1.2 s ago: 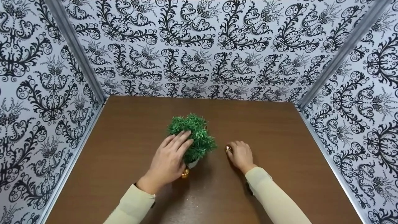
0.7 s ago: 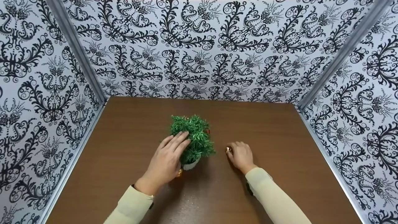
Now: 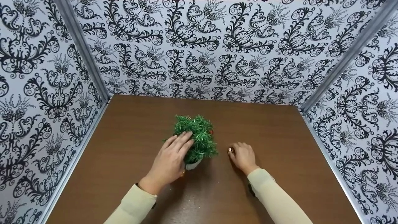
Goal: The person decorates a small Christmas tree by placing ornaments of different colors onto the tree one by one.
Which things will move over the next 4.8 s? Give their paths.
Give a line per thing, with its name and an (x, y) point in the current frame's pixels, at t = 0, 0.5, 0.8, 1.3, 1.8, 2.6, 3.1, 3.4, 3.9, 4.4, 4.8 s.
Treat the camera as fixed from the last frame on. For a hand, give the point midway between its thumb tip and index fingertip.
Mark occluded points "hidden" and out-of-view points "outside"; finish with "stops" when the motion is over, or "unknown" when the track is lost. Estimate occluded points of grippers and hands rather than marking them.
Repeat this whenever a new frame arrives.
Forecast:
small gold bell ornament: (231, 150) (231, 149) (230, 149) (223, 154) (212, 155) (210, 159) (210, 163) (208, 166) (206, 169) (204, 171) (203, 173)
left hand: (188, 150) (188, 150) (189, 150) (190, 150) (199, 159) (199, 162) (197, 163) (199, 165) (204, 165) (201, 164) (200, 165)
right hand: (230, 151) (231, 151) (230, 151) (223, 155) (214, 158) (212, 161) (210, 163) (207, 167) stops

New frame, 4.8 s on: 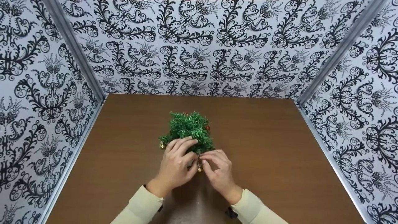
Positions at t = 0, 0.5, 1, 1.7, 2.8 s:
small gold bell ornament: (200, 169) (199, 169) (198, 159) stops
left hand: (196, 161) (196, 159) (194, 153) stops
right hand: (202, 161) (202, 161) (203, 154) (202, 151) (205, 152)

